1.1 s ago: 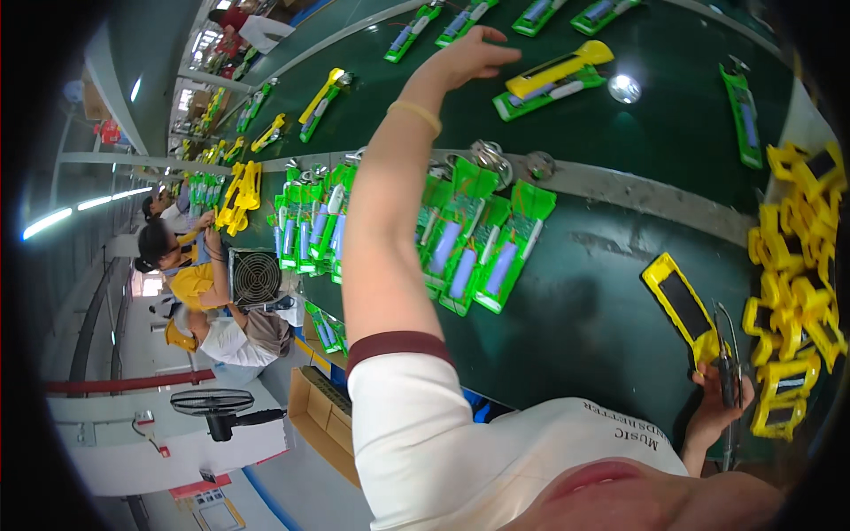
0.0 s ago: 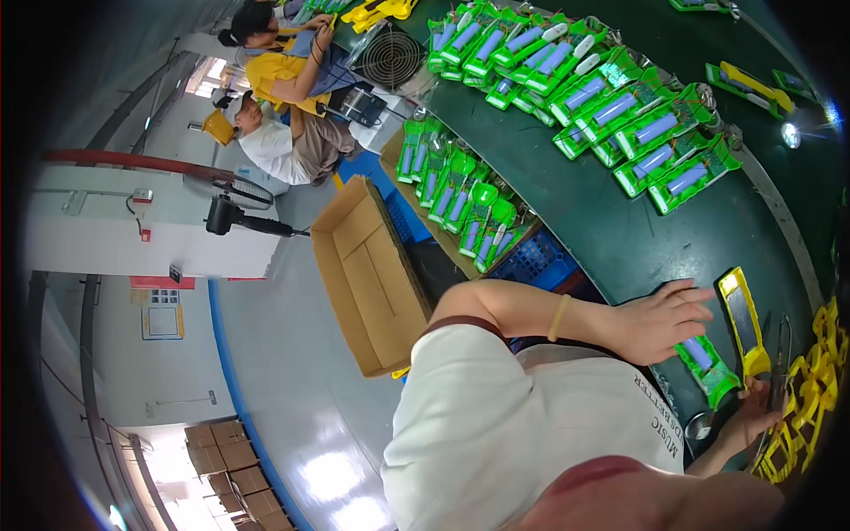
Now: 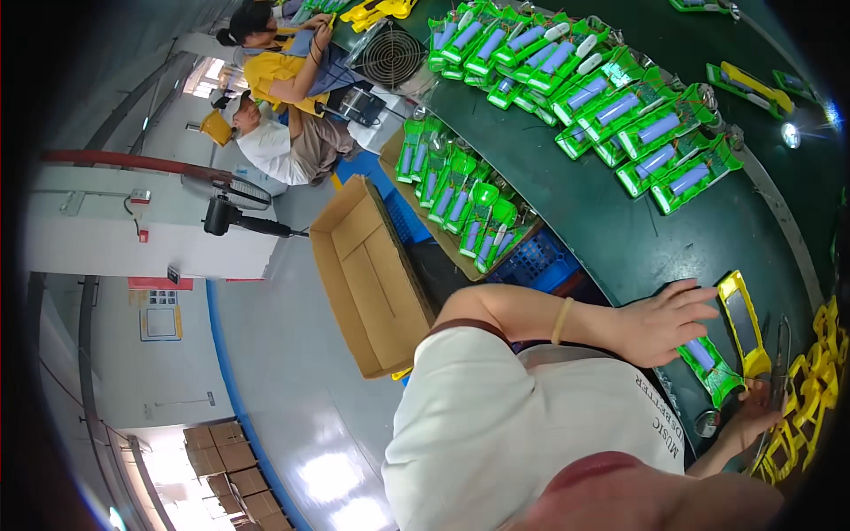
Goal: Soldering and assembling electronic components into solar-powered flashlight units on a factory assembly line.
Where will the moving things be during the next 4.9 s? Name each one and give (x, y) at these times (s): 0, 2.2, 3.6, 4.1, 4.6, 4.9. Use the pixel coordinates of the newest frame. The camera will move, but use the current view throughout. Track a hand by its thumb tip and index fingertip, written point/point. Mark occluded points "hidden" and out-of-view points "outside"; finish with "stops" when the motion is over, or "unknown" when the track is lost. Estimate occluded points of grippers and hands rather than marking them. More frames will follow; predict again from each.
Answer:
soldering iron with solder feeder: (778, 382) (745, 457) (768, 417) (754, 436) (753, 441) (740, 426)
green flashlight body with battery: (708, 364) (715, 359) (709, 353) (704, 343) (715, 336) (718, 336)
left hand: (673, 356)/(701, 337) (687, 352)/(717, 338) (684, 345)/(719, 307) (677, 317)/(717, 297) (692, 332)/(715, 336) (707, 337)/(718, 339)
right hand: (780, 420)/(783, 385) (739, 454)/(746, 460) (755, 450)/(762, 437) (757, 438)/(762, 428) (755, 457)/(760, 442) (742, 443)/(747, 428)

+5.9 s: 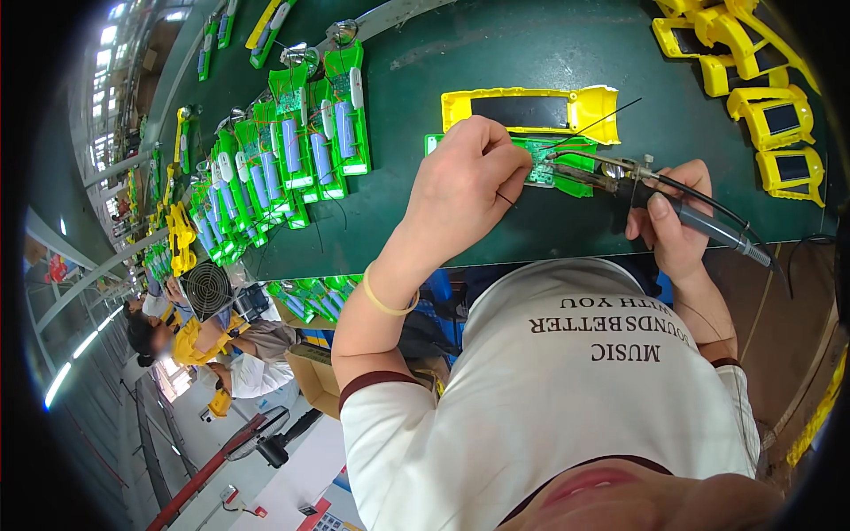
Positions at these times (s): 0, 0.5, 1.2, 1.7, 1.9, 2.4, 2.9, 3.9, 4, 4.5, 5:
soldering iron with solder feeder: (657, 199) (663, 177) (702, 166) (691, 177) (672, 197) (659, 219) (655, 213) (726, 182) (724, 182) (693, 163) (689, 149)
yellow solar panel cover: (527, 113) (527, 113) (527, 113) (527, 113) (527, 113) (527, 113) (527, 113) (527, 113) (527, 113) (543, 117) (546, 115)
left hand: (518, 172)/(522, 162) (528, 172)/(521, 169) (495, 214)/(485, 194) (518, 196)/(526, 189) (512, 185)/(517, 173) (508, 189)/(525, 178) (505, 188)/(525, 177) (563, 152)/(564, 141) (553, 142)/(552, 135) (554, 132)/(551, 127) (563, 129)/(556, 123)
right hand: (649, 200)/(665, 189) (691, 183)/(688, 174) (718, 176)/(707, 161) (705, 190)/(700, 181) (682, 197)/(685, 180) (657, 223)/(674, 206) (658, 218)/(672, 201) (747, 197)/(736, 178) (743, 193)/(733, 177) (683, 154)/(698, 150) (671, 144)/(687, 137)

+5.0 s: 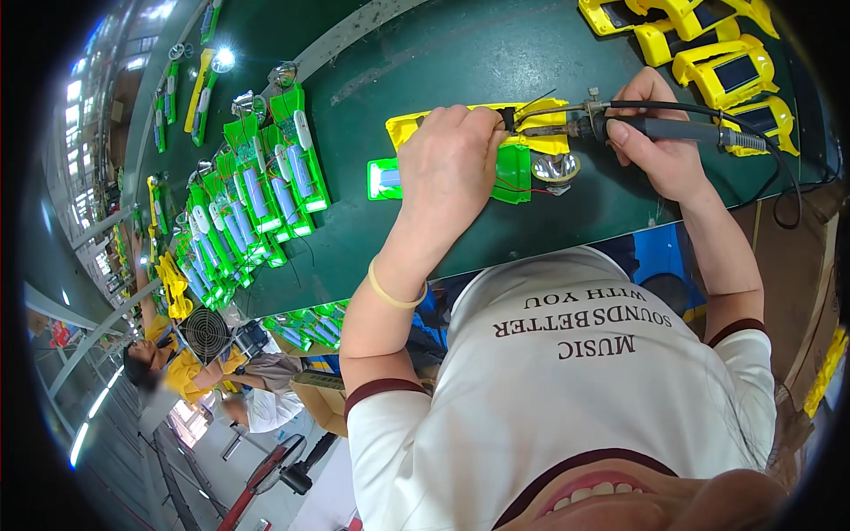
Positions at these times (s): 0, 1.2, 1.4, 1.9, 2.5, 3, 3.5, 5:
soldering iron with solder feeder: (631, 127) (602, 78) (605, 79) (618, 90) (580, 116) (532, 123) (648, 98) (694, 93)
green flashlight body with battery: (497, 175) (497, 175) (497, 175) (497, 175) (497, 175) (497, 175) (497, 175) (448, 185)
yellow solar panel cover: (483, 121) (484, 121) (482, 122) (472, 123) (472, 123) (451, 128) (463, 120) (466, 154)
left hand: (500, 133)/(491, 129) (497, 133)/(486, 129) (501, 144)/(490, 135) (472, 155)/(460, 149) (397, 147)/(395, 142) (405, 143)/(402, 143) (405, 139)/(407, 132) (442, 153)/(440, 123)
right hand: (609, 127)/(627, 116) (600, 68)/(584, 69) (601, 70)/(586, 67) (616, 85)/(603, 74) (563, 112)/(583, 100) (499, 128)/(524, 114) (626, 87)/(630, 83) (709, 106)/(696, 91)

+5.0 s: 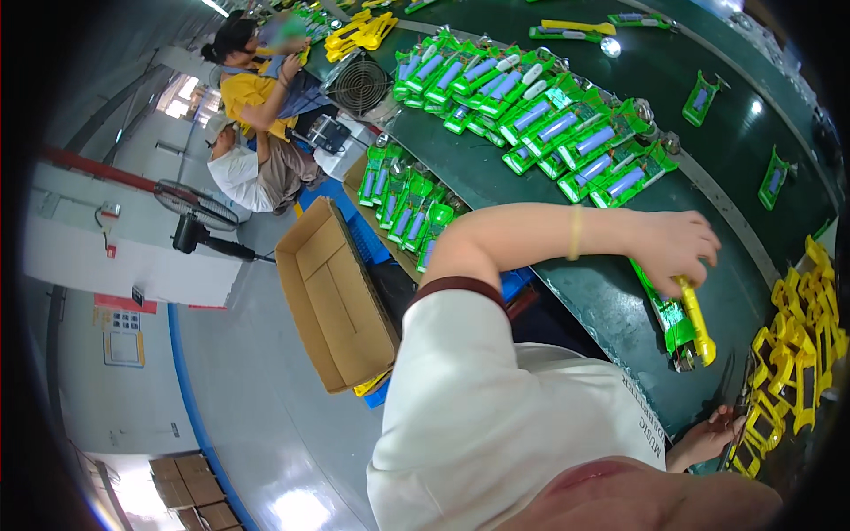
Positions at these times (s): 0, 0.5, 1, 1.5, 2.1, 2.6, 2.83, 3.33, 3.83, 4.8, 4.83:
soldering iron with solder feeder: (738, 409) (735, 411) (723, 420) (727, 417) (734, 409) (732, 406) (734, 406) (725, 423) (715, 430) (722, 464) (722, 473)
green flashlight body with battery: (668, 308) (723, 209) (670, 64) (633, 65) stops
yellow solar panel cover: (695, 312) (737, 198) (675, 49) (637, 47) stops
green flashlight body with battery: (700, 100) (700, 100) (700, 100) (744, 122) (721, 105) (532, 77) (541, 80) (544, 93) (544, 93) hidden hidden
green flashlight body with battery: (773, 179) (773, 179) (773, 179) (764, 164) (733, 144) (559, 103) (563, 106) (562, 121) (562, 121) hidden hidden
green flashlight body with battery: hidden (816, 215) (816, 215) (816, 215) (816, 215) (816, 215) (816, 215) (816, 215) (816, 215) (789, 289) (791, 316)
left hand: (673, 291)/(690, 283) (686, 200)/(703, 164) (666, 85)/(661, 57) (744, 156)/(730, 143) (707, 157)/(696, 124) (539, 131)/(528, 102) (551, 138)/(541, 102) (659, 209)/(670, 189) (758, 218)/(765, 181) (730, 252)/(737, 217) (723, 275)/(735, 238)
right hand: (738, 421)/(739, 410) (737, 423)/(735, 418) (727, 425)/(726, 420) (731, 419)/(730, 412) (736, 422)/(735, 415) (732, 416)/(731, 412) (734, 420)/(731, 414) (726, 435)/(722, 432) (719, 438)/(720, 431) (718, 480)/(723, 467) (718, 488)/(724, 476)

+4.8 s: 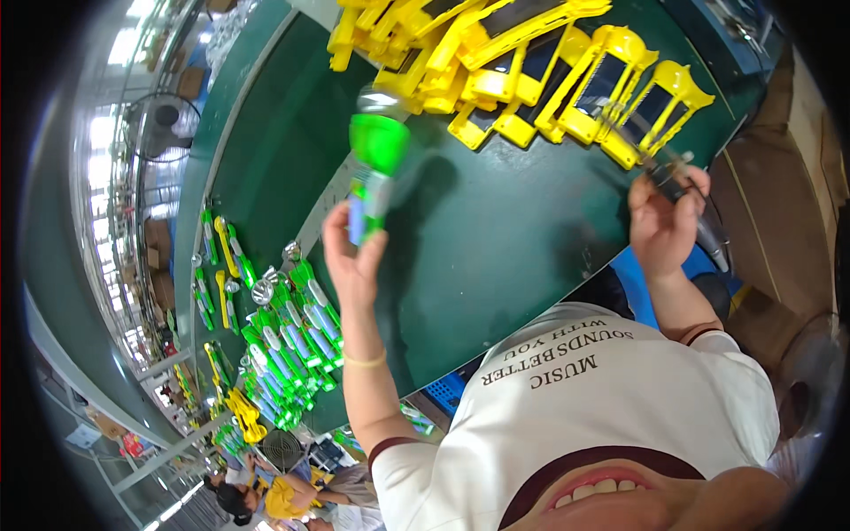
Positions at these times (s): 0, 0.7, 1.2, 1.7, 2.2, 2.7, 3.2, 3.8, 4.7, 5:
soldering iron with solder feeder: (671, 183) (753, 173) (566, 184) (516, 248) (521, 267) (518, 267) (518, 267) (521, 263) (511, 260) (518, 260)
green flashlight body with battery: (372, 173) (457, 183) (434, 292) (415, 290) (427, 284) (429, 281) (431, 278) (436, 274) (443, 266) (448, 262)
yellow solar panel cover: (531, 27) (465, 113) (417, 248) (397, 253) stops
left hand: (382, 233)/(349, 203) (437, 219)/(409, 172) (431, 311)/(412, 281) (408, 310)/(390, 289) (424, 296)/(419, 291) stops
right hand: (693, 196)/(679, 172) (766, 191)/(748, 165) (583, 176)/(568, 167) (517, 251)/(521, 224) (512, 272)/(528, 250) (499, 277)/(514, 255) (504, 272)/(518, 252) (502, 269)/(516, 248) (508, 258)/(521, 241) (516, 258)/(529, 240)

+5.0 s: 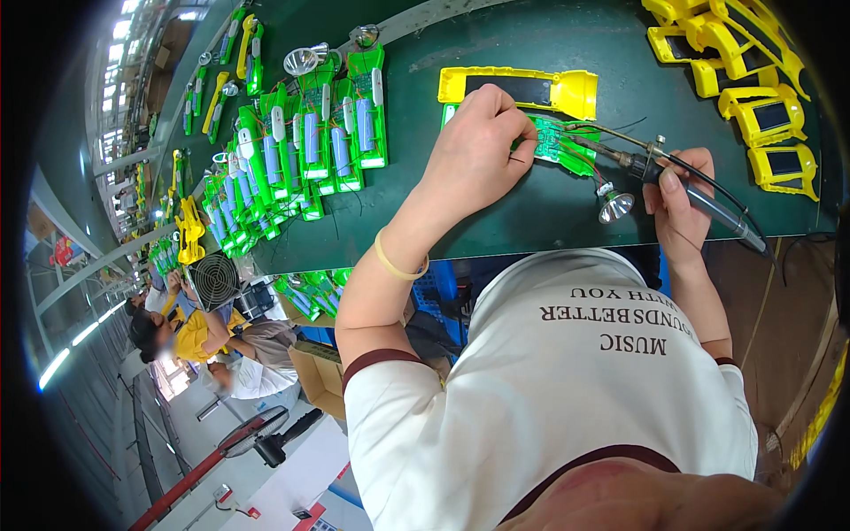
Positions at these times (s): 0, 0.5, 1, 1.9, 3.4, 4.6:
soldering iron with solder feeder: (660, 177) (667, 180) (654, 184) (649, 195) (700, 137) (657, 178)
yellow solar panel cover: (517, 90) (517, 90) (517, 90) (517, 90) (531, 116) (532, 130)
left hand: (526, 143)/(523, 136) (472, 179)/(458, 169) (515, 161)/(533, 146) (514, 160)/(532, 148) (561, 144)/(556, 140) (528, 143)/(534, 138)
right hand: (667, 173)/(675, 167) (676, 179)/(680, 171) (658, 186)/(666, 177) (643, 192)/(659, 182) (712, 137)/(704, 126) (638, 177)/(659, 168)

